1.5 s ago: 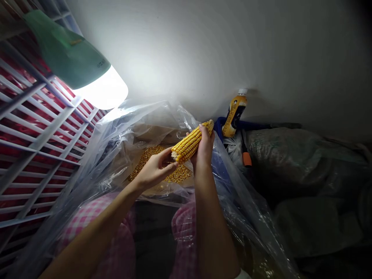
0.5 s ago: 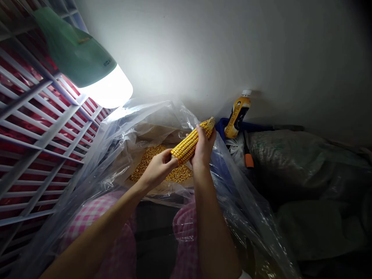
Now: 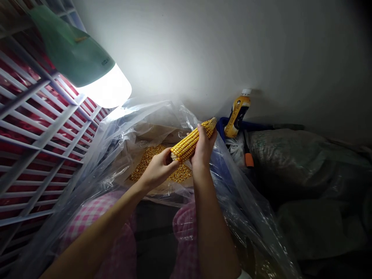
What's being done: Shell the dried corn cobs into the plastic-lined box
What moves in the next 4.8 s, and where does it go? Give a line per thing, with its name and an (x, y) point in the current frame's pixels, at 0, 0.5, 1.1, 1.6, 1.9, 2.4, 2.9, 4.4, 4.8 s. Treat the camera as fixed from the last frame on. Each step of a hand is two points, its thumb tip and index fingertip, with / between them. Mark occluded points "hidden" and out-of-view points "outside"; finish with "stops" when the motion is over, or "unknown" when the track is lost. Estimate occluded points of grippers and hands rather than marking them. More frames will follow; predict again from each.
left hand: (178, 162)/(180, 157) (176, 161)/(178, 159) (175, 164)/(181, 154) (176, 163)/(183, 152) (180, 157)/(185, 157) (182, 161)/(185, 145) (182, 159)/(185, 149) stops
right hand: (202, 126)/(211, 124) (200, 126)/(211, 124) (204, 126)/(212, 126) (206, 124)/(213, 124) (215, 120)/(206, 120) (208, 122)/(209, 121) (205, 123)/(209, 122) stops

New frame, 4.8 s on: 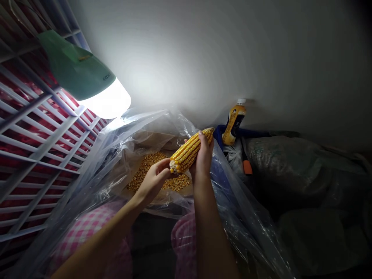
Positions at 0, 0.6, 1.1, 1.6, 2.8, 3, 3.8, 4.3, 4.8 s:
left hand: (173, 170)/(182, 161) (174, 170)/(183, 162) (180, 175)/(184, 162) (180, 173)/(181, 164) (176, 166)/(181, 165) (177, 167)/(181, 165) (175, 174)/(180, 163) (176, 173)/(178, 165) (174, 171)/(181, 166)

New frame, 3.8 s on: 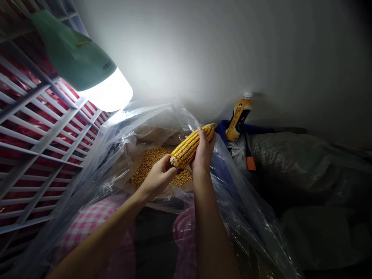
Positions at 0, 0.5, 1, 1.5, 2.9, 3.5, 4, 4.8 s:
left hand: (178, 169)/(183, 158) (179, 168)/(181, 160) (177, 165)/(184, 161) (174, 162)/(182, 159) (175, 164)/(179, 164) (179, 165)/(178, 160) (182, 164)/(181, 164) (173, 166)/(183, 162)

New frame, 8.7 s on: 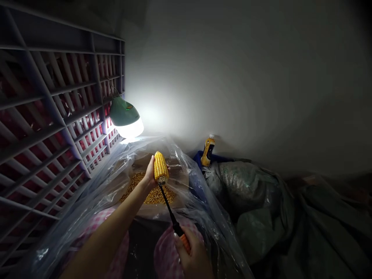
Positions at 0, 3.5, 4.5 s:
dried yellow corn cob: (160, 168) (154, 174) (168, 174)
orange-handled metal tool: (176, 224) (165, 216) (172, 200)
left hand: (154, 157)/(165, 161) (153, 166)/(156, 172) (160, 162)/(170, 164)
right hand: (176, 234)/(172, 230) (157, 224)/(159, 217) (177, 179)/(170, 183)

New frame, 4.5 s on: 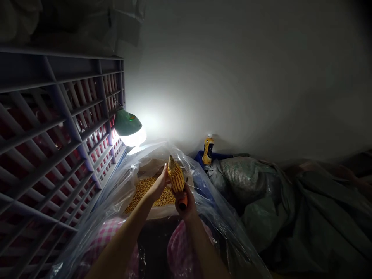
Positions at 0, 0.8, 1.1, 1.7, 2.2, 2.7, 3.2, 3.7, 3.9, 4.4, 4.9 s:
dried yellow corn cob: (176, 175) (176, 178) (174, 179) (172, 179) (171, 180) (171, 180) (171, 181) (169, 182) (168, 182) stops
orange-handled metal tool: (182, 200) (204, 202) (192, 239) (182, 235) (183, 228) (185, 227) (184, 228) (180, 227) (179, 225) (176, 243) (179, 215)
left hand: (167, 165)/(176, 166) (173, 167)/(182, 170) (172, 167)/(183, 169) (173, 168)/(179, 172) (171, 167)/(177, 173) (172, 167)/(178, 174) (172, 167)/(178, 173) (172, 170)/(176, 176) (169, 171)/(174, 177) (165, 170)/(170, 176) (165, 170)/(170, 175)
right hand: (184, 179)/(178, 184) (197, 192)/(196, 187) (187, 248)/(184, 237) (180, 243)/(180, 226) (184, 239)/(182, 223) (185, 239)/(183, 223) (186, 239)/(184, 223) (181, 238)/(180, 224) (179, 235)/(178, 222) (174, 226)/(176, 217) (183, 229)/(178, 214)

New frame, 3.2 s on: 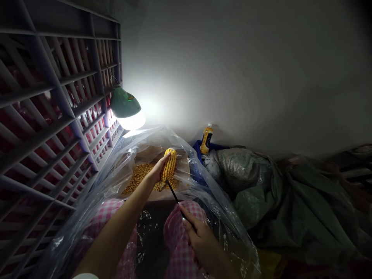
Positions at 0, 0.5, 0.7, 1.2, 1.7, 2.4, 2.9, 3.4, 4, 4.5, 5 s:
dried yellow corn cob: (169, 167) (167, 167) (166, 168) (163, 168) (163, 167) (161, 166) (160, 167) (158, 167) stops
orange-handled metal tool: (181, 209) (177, 209) (175, 207) (172, 223) (176, 198) (174, 201) (172, 196) (171, 192) (176, 198) (177, 195) (175, 196)
left hand: (171, 154)/(176, 160) (170, 157)/(173, 163) (167, 157)/(172, 163) (163, 156)/(167, 162) (163, 156)/(167, 161) (161, 156)/(165, 161) (158, 155)/(163, 160) (156, 156)/(161, 160) (155, 155)/(161, 160) (155, 156)/(158, 161) (153, 156)/(157, 162)
right hand: (183, 219)/(181, 206) (177, 218)/(177, 206) (176, 215)/(175, 204) (171, 207)/(172, 200) (180, 210)/(175, 198) (173, 201)/(172, 191) (171, 199)/(169, 189) (171, 195)/(167, 186) (171, 187)/(168, 180) (172, 185)/(168, 179) (169, 184)/(166, 178)

